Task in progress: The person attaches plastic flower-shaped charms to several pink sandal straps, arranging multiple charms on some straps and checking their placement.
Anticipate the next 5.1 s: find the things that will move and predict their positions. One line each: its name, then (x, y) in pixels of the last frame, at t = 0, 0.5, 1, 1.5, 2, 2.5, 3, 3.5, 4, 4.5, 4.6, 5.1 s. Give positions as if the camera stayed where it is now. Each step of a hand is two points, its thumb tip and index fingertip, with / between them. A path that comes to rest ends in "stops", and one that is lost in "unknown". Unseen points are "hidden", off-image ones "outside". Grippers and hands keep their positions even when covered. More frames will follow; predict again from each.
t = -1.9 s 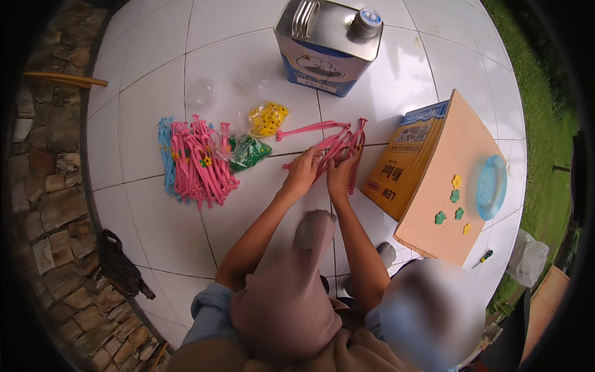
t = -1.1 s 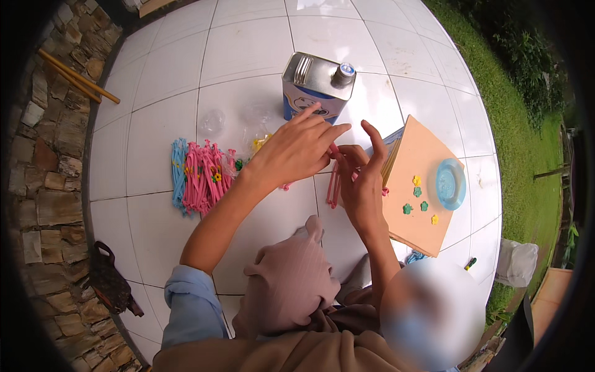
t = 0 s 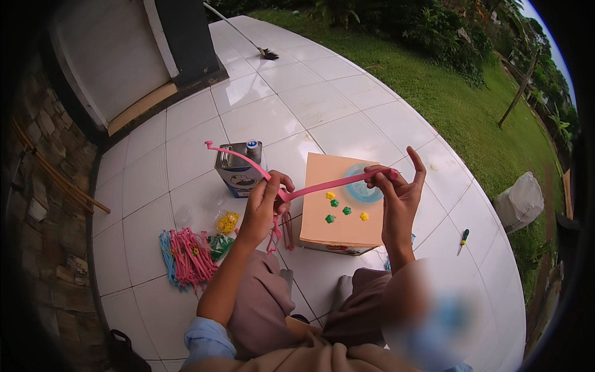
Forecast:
pink sandal strap pair: (282, 196) (300, 207) (291, 215) (295, 218) (303, 216) (308, 206) (306, 208) (301, 216) (302, 215) (298, 215) (298, 213) (307, 210)
yellow flower charm: (364, 217) (364, 217) (363, 216) (345, 215) (330, 225) (346, 193) (327, 199) stops
left hand: (275, 176)/(287, 188) (312, 203)/(299, 201) (300, 202)/(288, 206) (314, 209)/(316, 207) (326, 215)/(323, 219) (316, 204)/(321, 205) (320, 204)/(313, 204) (321, 206)/(303, 213) (321, 208)/(301, 216) (320, 209)/(299, 219) (322, 209)/(301, 218) (329, 208)/(324, 198)
right hand: (379, 173)/(404, 150) (386, 172)/(407, 152) (367, 218)/(371, 196) (347, 223)/(356, 188) (334, 236)/(334, 207) (350, 195)/(376, 170) (332, 198)/(357, 176) (335, 198)/(359, 176) (334, 199)/(357, 178) (335, 205)/(339, 180) (334, 205)/(340, 184) (343, 203)/(341, 179)

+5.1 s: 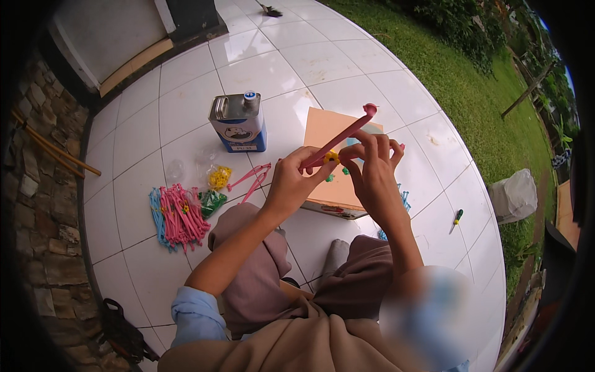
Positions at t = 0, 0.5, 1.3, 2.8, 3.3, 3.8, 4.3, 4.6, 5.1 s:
pink sandal strap pair: (308, 165) (302, 165) (297, 135) (306, 169) (297, 186) (280, 165) (303, 171) (295, 168) (288, 169)
yellow flower charm: (331, 157) (328, 158) (262, 112) hidden hidden hidden hidden hidden (289, 213)
left hand: (331, 165)/(326, 154) (330, 165)/(323, 165) (268, 134)/(267, 128) (304, 163)/(304, 168) (295, 161)/(319, 174) (283, 153)/(301, 150) (307, 163)/(316, 177) (302, 163)/(306, 173) (294, 156)/(298, 166)
right hand: (347, 160)/(347, 133) (345, 163)/(348, 139) (303, 171)/(317, 138) (370, 152)/(393, 135) (387, 148)/(412, 136) (368, 173)/(382, 148) (356, 149)/(373, 125) (380, 139)/(398, 126) (342, 173)/(340, 158)

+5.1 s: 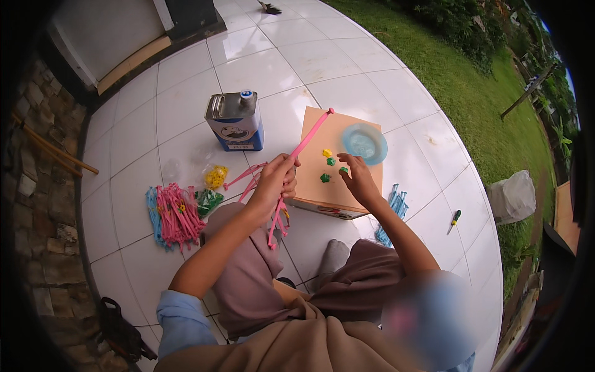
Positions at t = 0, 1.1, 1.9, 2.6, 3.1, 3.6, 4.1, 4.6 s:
pink sandal strap pair: (285, 170) (288, 181) (315, 164) (321, 165) (319, 167) (315, 171) (315, 169) (311, 167)
green flower charm: (331, 162) (320, 179) (323, 157) (323, 156) (324, 157) (322, 161) (324, 159) (317, 159)
left hand: (292, 156)/(295, 167) (312, 173)/(306, 169) (313, 162)/(323, 166) (318, 167)/(320, 170) (321, 167)/(324, 168) (321, 165)/(320, 164) (322, 164)/(323, 154) (318, 158)/(313, 159)
right hand: (341, 174)/(339, 158) (325, 191)/(332, 163) (330, 153)/(359, 140) (327, 157)/(358, 150) (340, 145)/(371, 129) (333, 154)/(362, 134) (335, 151)/(363, 131) (328, 155)/(356, 131)

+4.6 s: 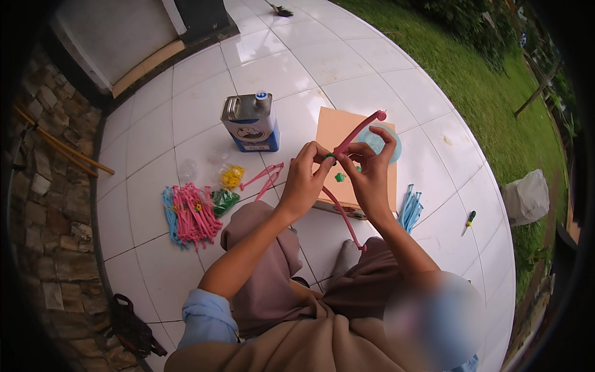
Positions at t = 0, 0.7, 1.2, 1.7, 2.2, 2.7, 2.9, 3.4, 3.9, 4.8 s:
pink sandal strap pair: (325, 166) (276, 136) (228, 152) (188, 205) (193, 212) (193, 212) (193, 212) (193, 212) hidden hidden
pink sandal strap pair: (291, 173) (291, 173) (291, 173) (291, 173) (288, 174) (284, 164) (269, 146) (277, 99) (307, 153) (282, 148)
green flower charm: (331, 157) (263, 110) (212, 174) (188, 210) (187, 212) hidden hidden hidden hidden hidden
left hand: (331, 156)/(327, 157) (253, 107)/(257, 108) (220, 169)/(208, 140) (186, 209)/(173, 202) (284, 197)/(285, 188) (291, 182)/(287, 176) (278, 163)/(280, 158) (299, 107)/(297, 99) (319, 164)/(320, 139) (294, 130)/(321, 135)
right hand: (341, 153)/(368, 130) (277, 167)/(285, 137) (217, 153)/(223, 127) (191, 203)/(180, 192) (298, 192)/(300, 181) (290, 188)/(301, 176) (278, 172)/(291, 160) (322, 117)/(337, 82) (336, 152)/(339, 115) (400, 132)/(418, 110)

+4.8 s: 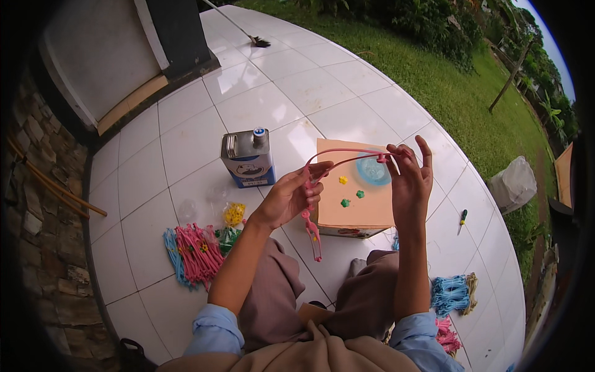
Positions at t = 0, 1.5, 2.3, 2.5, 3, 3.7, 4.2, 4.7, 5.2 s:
pink sandal strap pair: (308, 186) (314, 200) (306, 197) (303, 196) (315, 194) (333, 185) (332, 184) (334, 175) (333, 187)
green flower charm: (360, 194) (361, 194) (338, 197) (334, 190) (345, 171) (336, 166) stops
left hand: (311, 167)/(333, 169) (325, 178)/(326, 190) (334, 192)/(324, 184) (329, 188)/(321, 180) (325, 173)/(334, 178) (331, 174)/(340, 180) (333, 170)/(339, 179) (332, 173)/(339, 180) (330, 174)/(338, 183)
right hand: (406, 159)/(415, 136) (361, 198)/(357, 181) (333, 202)/(335, 170) (337, 201)/(337, 179) (349, 170)/(373, 158) (342, 164)/(367, 154) (340, 163)/(366, 153) (337, 162)/(362, 142) (351, 152)/(369, 135)

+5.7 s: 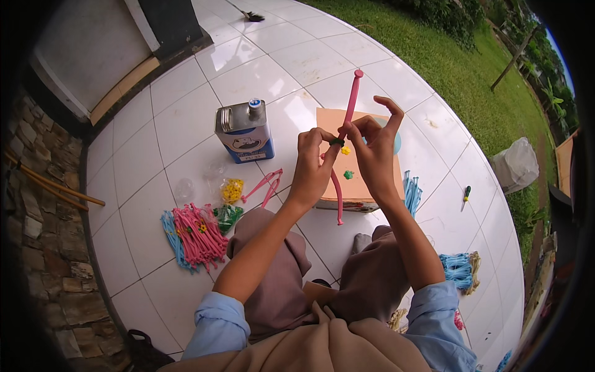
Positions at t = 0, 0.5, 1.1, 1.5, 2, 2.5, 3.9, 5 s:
pink sandal strap pair: (332, 161) (312, 154) (270, 130) (196, 150) (216, 160) (228, 166) (275, 184) (252, 158)
green flower charm: (337, 142) (301, 119) hidden hidden hidden (267, 153) (299, 171) hidden
left hand: (338, 146)/(336, 144) (303, 120)/(300, 120) (261, 138)/(253, 108) (188, 147)/(208, 134) (198, 158)/(214, 144) (228, 161)/(195, 146) (287, 174)/(282, 173) (249, 137)/(238, 129)
right hand: (348, 125)/(373, 101) (324, 160)/(331, 127) (279, 113)/(290, 67) (189, 133)/(186, 84) (233, 184)/(231, 163) (274, 155)/(279, 133) (299, 176)/(304, 140) (273, 156)/(274, 128)

